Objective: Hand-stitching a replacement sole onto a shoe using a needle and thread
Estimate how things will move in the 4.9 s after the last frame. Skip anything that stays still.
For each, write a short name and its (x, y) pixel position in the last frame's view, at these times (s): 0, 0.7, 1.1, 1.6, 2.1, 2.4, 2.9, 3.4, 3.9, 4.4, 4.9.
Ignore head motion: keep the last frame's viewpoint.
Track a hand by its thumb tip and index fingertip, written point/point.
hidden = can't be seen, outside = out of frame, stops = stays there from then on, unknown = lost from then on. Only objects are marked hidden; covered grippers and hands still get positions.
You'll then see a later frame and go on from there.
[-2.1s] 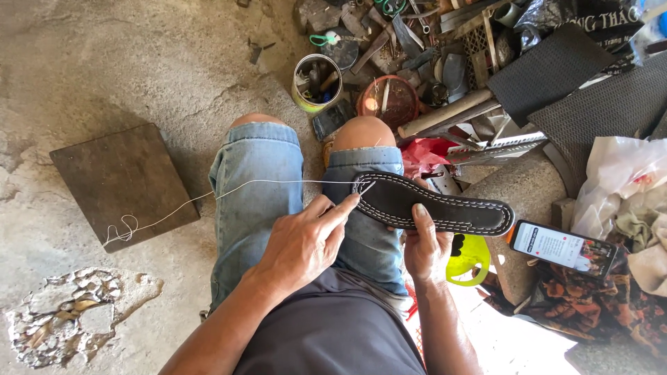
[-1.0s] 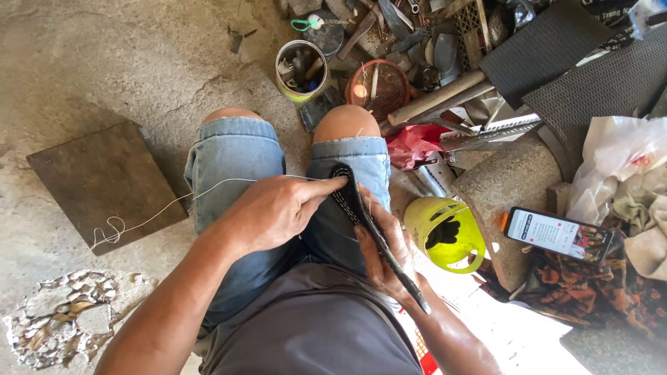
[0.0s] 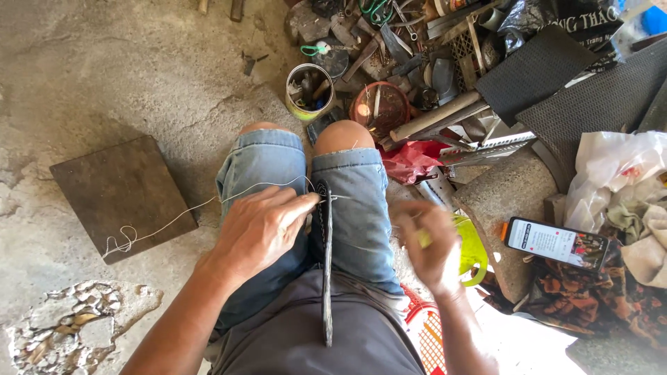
black shoe sole with white stitching: (327, 260) (325, 253) (325, 249) (322, 242) (322, 240) (325, 240) (323, 240) (320, 240) (321, 240) (325, 240) (326, 243)
wooden-handled stitching awl: (311, 200) (281, 199) (274, 200) (272, 198) (272, 197) (255, 203) (239, 213) (264, 211) (271, 215) (288, 225) (266, 224)
left hand: (304, 208)/(320, 201) (317, 198)/(316, 200) (307, 200)/(318, 199) (308, 193)/(322, 193) (318, 193)/(310, 197) (320, 196)/(282, 209) (296, 210)/(267, 215) (296, 202)/(283, 216) (301, 211)/(314, 181) (311, 214)/(311, 221) (307, 205)/(290, 221)
right hand: (396, 225)/(400, 224) (344, 211)/(346, 197) (361, 217)/(354, 212) (341, 201)/(341, 188) (341, 193)/(328, 176) (341, 192)/(328, 177) (344, 215)/(326, 178) (334, 210)/(336, 180) (322, 200)/(321, 195) (330, 201)/(336, 172) (331, 195)/(341, 199)

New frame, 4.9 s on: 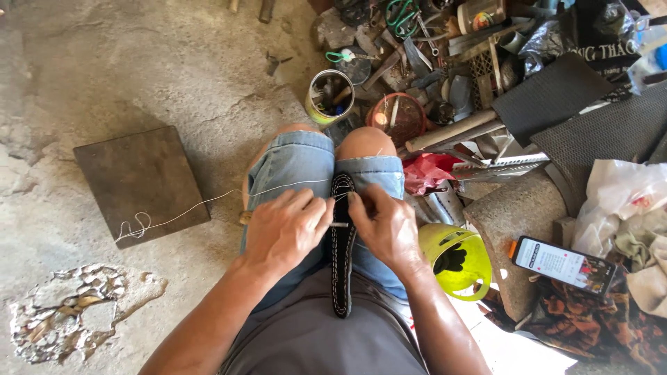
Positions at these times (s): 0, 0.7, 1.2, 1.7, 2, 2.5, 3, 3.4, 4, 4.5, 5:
black shoe sole with white stitching: (342, 245) (346, 250) (342, 251) (339, 249) (339, 249) (344, 247) (346, 245) (349, 238) (425, 228) (428, 224) (429, 223)
wooden-handled stitching awl: (290, 221) (306, 227) (275, 230) (247, 234) (231, 236) (318, 237) (321, 232) (328, 261) (316, 217) (358, 220) (361, 217)
long white thread: (238, 190) (247, 197) (246, 214) (246, 225) (268, 214) (243, 216) stops
left hand: (330, 205)/(313, 220) (331, 230)/(327, 237) unknown
right hand: (351, 198)/(359, 203) (360, 214)/(367, 220) (350, 217)/(362, 218) (449, 207)/(445, 223) (465, 211)/(449, 230) (448, 201)/(440, 216) (438, 215)/(431, 227) (347, 278)/(366, 231) (429, 231)/(431, 234) (424, 223)/(426, 221) (425, 221)/(426, 221)

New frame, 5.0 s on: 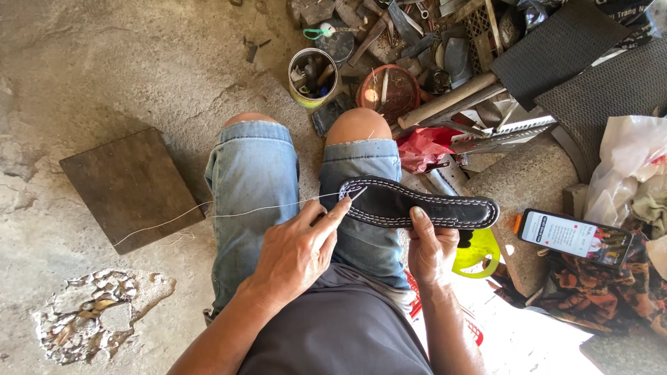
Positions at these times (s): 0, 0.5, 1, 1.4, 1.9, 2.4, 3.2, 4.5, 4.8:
black shoe sole with white stitching: (419, 207) (419, 206) (385, 240) (380, 238) (333, 262) (328, 256) (325, 237) stops
wooden-handled stitching awl: (342, 208) (338, 206) (326, 206) (315, 206) (303, 206) (286, 205) (272, 197) (265, 209) (260, 211)
long white thread: (219, 216) (219, 215) (216, 215) (213, 213) (211, 206) (205, 211) (204, 202) (211, 196) (214, 194)
left hand: (331, 226)/(351, 203) (328, 224)/(352, 200) (324, 205)/(352, 192) (334, 202)/(360, 190) (289, 218)/(310, 202) (302, 206)/(309, 207) (310, 190)/(316, 196) (290, 210)/(272, 220) (281, 208)/(281, 223)
right hand: (416, 204)/(417, 204) (394, 212)/(402, 201) (368, 231)/(378, 207) (364, 232)/(371, 205) (349, 259)/(350, 231) (345, 208)/(344, 200) (343, 205)/(340, 183) (355, 225)/(340, 181) (350, 211)/(352, 169)

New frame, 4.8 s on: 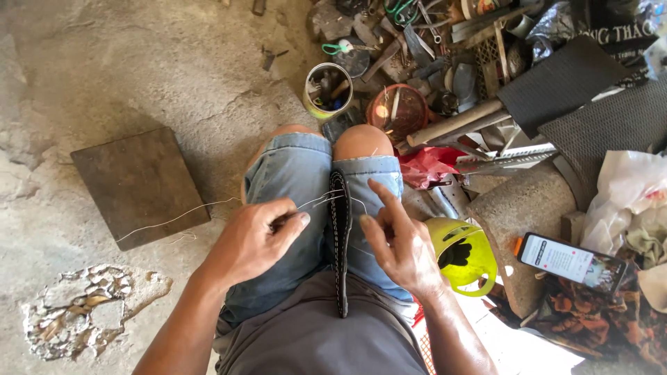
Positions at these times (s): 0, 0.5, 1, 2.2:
wooden-handled stitching awl: (279, 219) (308, 238) (293, 246) (32, 325)
long white thread: (233, 199) (231, 201) (231, 204) (228, 227)
left hand: (300, 216)/(298, 231) (320, 224)/(315, 226) (330, 228)/(315, 242) outside
right hand: (366, 224)/(369, 183) (348, 209)/(353, 186) (351, 206)/(351, 184) (346, 213)/(358, 178)

